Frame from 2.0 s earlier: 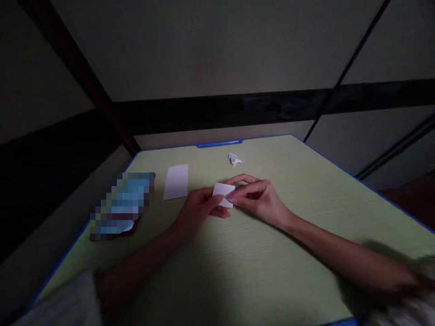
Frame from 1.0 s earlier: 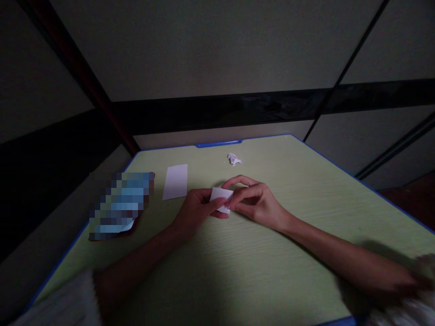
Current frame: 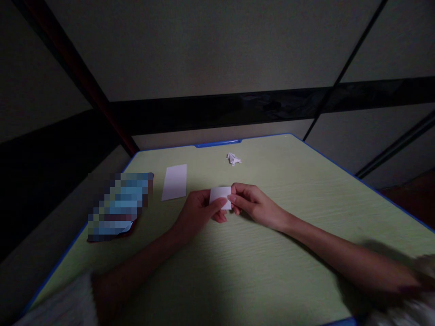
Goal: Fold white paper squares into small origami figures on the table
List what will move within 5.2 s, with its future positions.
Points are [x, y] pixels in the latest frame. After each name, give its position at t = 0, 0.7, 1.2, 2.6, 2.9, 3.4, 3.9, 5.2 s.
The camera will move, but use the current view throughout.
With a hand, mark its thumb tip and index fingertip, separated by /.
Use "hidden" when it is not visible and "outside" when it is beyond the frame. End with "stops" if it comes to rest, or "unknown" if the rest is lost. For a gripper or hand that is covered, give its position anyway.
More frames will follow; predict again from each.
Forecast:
left hand: [229, 200]/[226, 206] [226, 197]/[223, 207] [228, 202]/[223, 219] [229, 205]/[226, 213] [227, 204]/[227, 215] [226, 198]/[224, 203] [228, 204]/[225, 208] [227, 200]/[225, 207]
right hand: [224, 198]/[233, 206] [223, 204]/[232, 210] [227, 203]/[236, 211] [227, 205]/[234, 215] [226, 204]/[233, 214] [225, 207]/[229, 210] [230, 200]/[235, 207] [233, 208]/[227, 212]

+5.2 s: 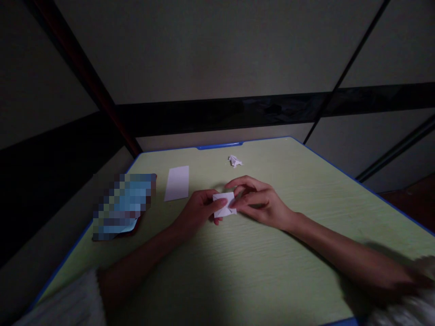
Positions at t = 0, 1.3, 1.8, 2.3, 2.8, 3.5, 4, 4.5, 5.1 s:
right hand: [236, 208]/[230, 213] [231, 202]/[235, 200] [230, 202]/[234, 202] [232, 198]/[235, 199] [230, 197]/[234, 199] [227, 198]/[232, 200] [228, 194]/[233, 199] [227, 200]/[236, 206] [227, 198]/[238, 210]

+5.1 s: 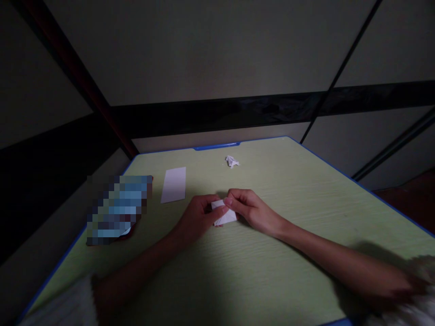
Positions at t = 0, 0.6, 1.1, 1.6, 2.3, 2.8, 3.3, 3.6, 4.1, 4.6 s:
folded white paper: [224, 213] [223, 210] [224, 211] [223, 217] [224, 210] [220, 204] [223, 205] [222, 200] [220, 203] [221, 205]
left hand: [229, 208]/[222, 215] [227, 204]/[223, 214] [226, 203]/[223, 217] [228, 211]/[225, 218] [228, 208]/[225, 214] [224, 203]/[223, 208] [223, 206]/[225, 207] [225, 202]/[222, 202] [224, 205]/[223, 208] [224, 207]/[224, 210]
right hand: [223, 200]/[234, 212] [223, 199]/[231, 216] [224, 199]/[234, 216] [222, 203]/[236, 218] [224, 199]/[232, 217] [229, 204]/[233, 215] [225, 202]/[232, 203] [226, 208]/[234, 209] [226, 203]/[229, 194] [226, 203]/[230, 194]

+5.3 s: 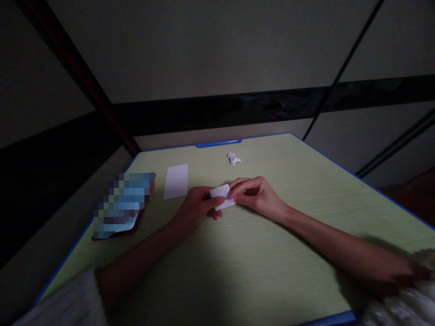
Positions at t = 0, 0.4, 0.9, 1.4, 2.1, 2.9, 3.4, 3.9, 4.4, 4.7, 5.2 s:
folded white paper: [222, 197] [224, 198] [219, 198] [219, 197] [220, 200] [221, 205] [221, 199] [225, 204] [223, 207] [222, 210] [224, 213]
left hand: [226, 199]/[225, 203] [224, 200]/[225, 203] [226, 195]/[224, 203] [225, 195]/[225, 202] [225, 200]/[222, 206] [224, 205]/[224, 210] [227, 199]/[225, 206] [226, 205]/[231, 209] [230, 206]/[230, 209] [231, 209]/[229, 210] [233, 214]/[229, 219]
right hand: [232, 200]/[230, 201] [234, 199]/[233, 200] [231, 199]/[234, 197] [231, 198]/[234, 198] [228, 197]/[230, 202] [229, 198]/[233, 204] [228, 195]/[232, 200] [229, 200]/[239, 207] [234, 211]/[233, 216] [234, 206]/[239, 209] [229, 206]/[240, 218]

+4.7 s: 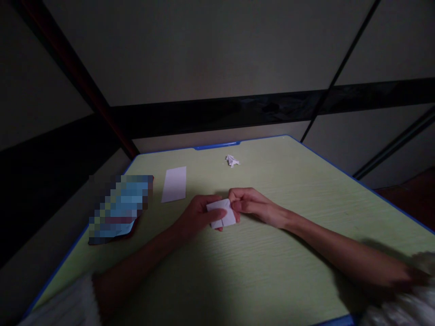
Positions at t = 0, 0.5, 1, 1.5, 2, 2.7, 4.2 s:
folded white paper: [221, 214] [223, 216] [226, 221] [222, 210] [218, 198] [218, 198] [219, 202]
left hand: [229, 213]/[228, 213] [232, 217]/[228, 222] [236, 220]/[228, 226] [231, 211]/[228, 214] [223, 196]/[222, 202] [223, 196]/[225, 201] [224, 198]/[224, 207]
right hand: [233, 210]/[237, 213] [227, 210]/[238, 222] [225, 210]/[240, 222] [223, 222]/[223, 225] [223, 211]/[232, 206] [226, 200]/[230, 201] [226, 200]/[227, 201]

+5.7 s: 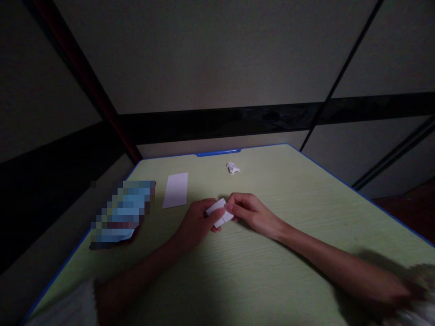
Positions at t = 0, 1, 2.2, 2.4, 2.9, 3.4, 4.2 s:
folded white paper: [220, 213] [221, 210] [220, 210] [219, 210] [223, 222] stops
left hand: [226, 210]/[225, 218] [227, 210]/[225, 218] [225, 207]/[224, 215] [226, 208]/[225, 215] [230, 219]/[227, 229] [229, 220]/[228, 228] [230, 219]/[228, 223]
right hand: [226, 207]/[232, 216] [228, 202]/[235, 215] [228, 200]/[232, 207] [225, 205]/[232, 212] [227, 217]/[238, 223] [229, 216]/[239, 222] [232, 219]/[236, 224]

